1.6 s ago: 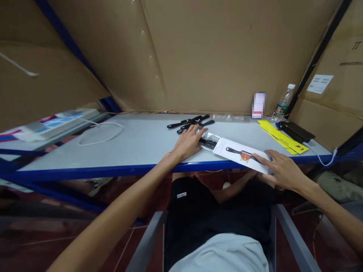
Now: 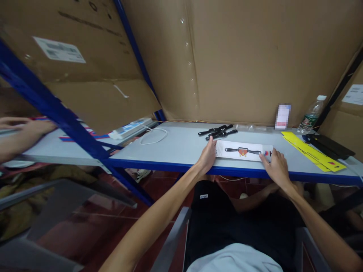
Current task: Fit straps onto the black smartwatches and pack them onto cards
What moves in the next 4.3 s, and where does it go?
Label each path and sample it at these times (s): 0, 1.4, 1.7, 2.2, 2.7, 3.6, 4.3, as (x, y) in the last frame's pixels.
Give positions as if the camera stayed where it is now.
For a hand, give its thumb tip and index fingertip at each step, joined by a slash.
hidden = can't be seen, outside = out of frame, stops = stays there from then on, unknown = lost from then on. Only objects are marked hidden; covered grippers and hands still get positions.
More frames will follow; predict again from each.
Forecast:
yellow and white backing card: (244, 152) (247, 161) (232, 161) (176, 142) (180, 138) stops
black watch-shaped tool: hidden (247, 157) (231, 157) (176, 140) (180, 136) stops
clear plastic blister shell: hidden (247, 157) (231, 158) (175, 140) (180, 137) stops
left hand: (214, 135)/(225, 137) (247, 168)/(249, 156) (229, 167)/(232, 158) (179, 144)/(178, 141) (218, 136)/(217, 131) (215, 138)/(214, 136) (225, 138)/(219, 135)
right hand: (262, 154)/(269, 150) (283, 168)/(272, 160) (282, 170)/(273, 162) (282, 170)/(272, 163) (293, 164)/(285, 159) (318, 160)/(326, 161) (316, 157)/(318, 157)

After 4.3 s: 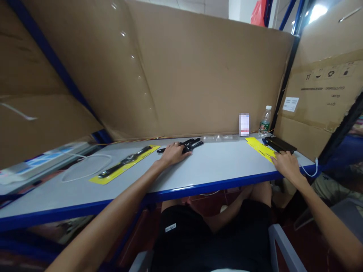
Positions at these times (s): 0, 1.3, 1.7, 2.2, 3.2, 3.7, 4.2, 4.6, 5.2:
black watch-shaped tool: (186, 149) (210, 161) (204, 160) (208, 166) (210, 181) (206, 165) (200, 164) (195, 162) (197, 162)
clear plastic blister shell: (220, 138) (219, 136) (207, 156) (208, 167) (210, 183) (206, 165) (199, 164) (194, 163) (196, 163)
yellow and white backing card: (262, 149) (262, 149) (262, 149) (262, 149) (262, 149) (262, 149) (262, 149) (270, 155) (286, 143)
left hand: (190, 152)/(184, 150) (212, 165)/(209, 158) (176, 140)/(178, 139) (202, 178)/(204, 163) (194, 188)/(203, 179) (191, 166)/(190, 166) unknown
right hand: (271, 156)/(274, 156) (220, 141)/(222, 134) (212, 162)/(208, 151) (216, 176)/(215, 163) (228, 182)/(221, 177) (223, 165)/(222, 163) (276, 165)/(269, 158) (294, 173)/(287, 167) (315, 156)/(316, 158)

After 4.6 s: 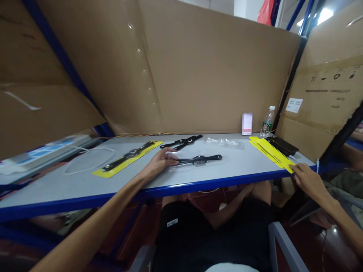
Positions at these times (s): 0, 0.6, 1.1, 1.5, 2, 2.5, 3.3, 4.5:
yellow and white backing card: (274, 155) (292, 143) (256, 170) (259, 170) (257, 169) (258, 168) (256, 169) hidden
left hand: (181, 162)/(178, 153) (183, 157)/(178, 154) (185, 157)/(180, 154) (185, 156)/(180, 153) (185, 156)/(180, 153) (182, 154)/(180, 146) (223, 155)/(224, 155) (224, 152)/(223, 155)
right hand: (296, 173)/(288, 167) (319, 157)/(319, 159) (283, 176)/(285, 178) (284, 173)/(285, 175) (285, 172)/(284, 173) (283, 169)/(283, 170) (281, 171)/(281, 171) unknown

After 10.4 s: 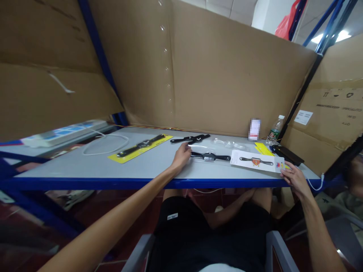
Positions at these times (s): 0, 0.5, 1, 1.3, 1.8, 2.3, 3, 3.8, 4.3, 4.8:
black watch-shaped tool: (209, 156) (210, 157) (209, 157) (207, 156) (198, 154) hidden hidden (217, 164) stops
clear plastic blister shell: (209, 156) (210, 156) (208, 156) (206, 155) (199, 154) hidden hidden (217, 165) (216, 167) (216, 168)
yellow and white backing card: (258, 162) (258, 163) (242, 159) (238, 158) (228, 158) (223, 157) (226, 160) (219, 168) stops
left hand: (190, 150)/(190, 142) (189, 154)/(193, 144) (189, 153)/(193, 143) (190, 151)/(193, 143) (196, 141)/(198, 146) unknown
right hand: (279, 169)/(280, 161) (279, 170)/(281, 162) (266, 162)/(267, 157) (259, 160)/(261, 156) (249, 157)/(251, 158) (249, 160)/(247, 158) (249, 160)/(250, 160) (248, 169)/(243, 166) stops

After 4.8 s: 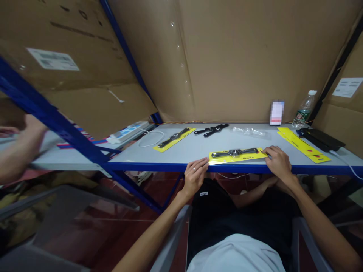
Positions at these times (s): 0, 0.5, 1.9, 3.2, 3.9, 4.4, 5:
black watch-shaped tool: (235, 153) (236, 152) (182, 137) (178, 136) stops
clear plastic blister shell: (235, 154) (235, 153) (182, 138) (179, 137) stops
yellow and white backing card: (238, 156) (240, 155) (180, 138) stops
black watch-shaped tool: (216, 130) (216, 130) (216, 130) (216, 128) (223, 140) (218, 133) (211, 135)
clear plastic blister shell: (250, 131) (250, 131) (250, 131) (250, 131) (252, 133) (252, 130) (234, 119)
left hand: (206, 168)/(211, 166) (233, 162)/(233, 146) (185, 140)/(184, 138) (216, 132)/(214, 126) (222, 142)/(223, 141) (222, 133)/(222, 131) (229, 122)/(229, 127)
right hand: (268, 156)/(262, 154) (269, 156)/(259, 153) (267, 153)/(262, 153) (302, 149)/(310, 150) (245, 134)/(247, 130) (250, 134)/(252, 126) (241, 132)/(240, 116)

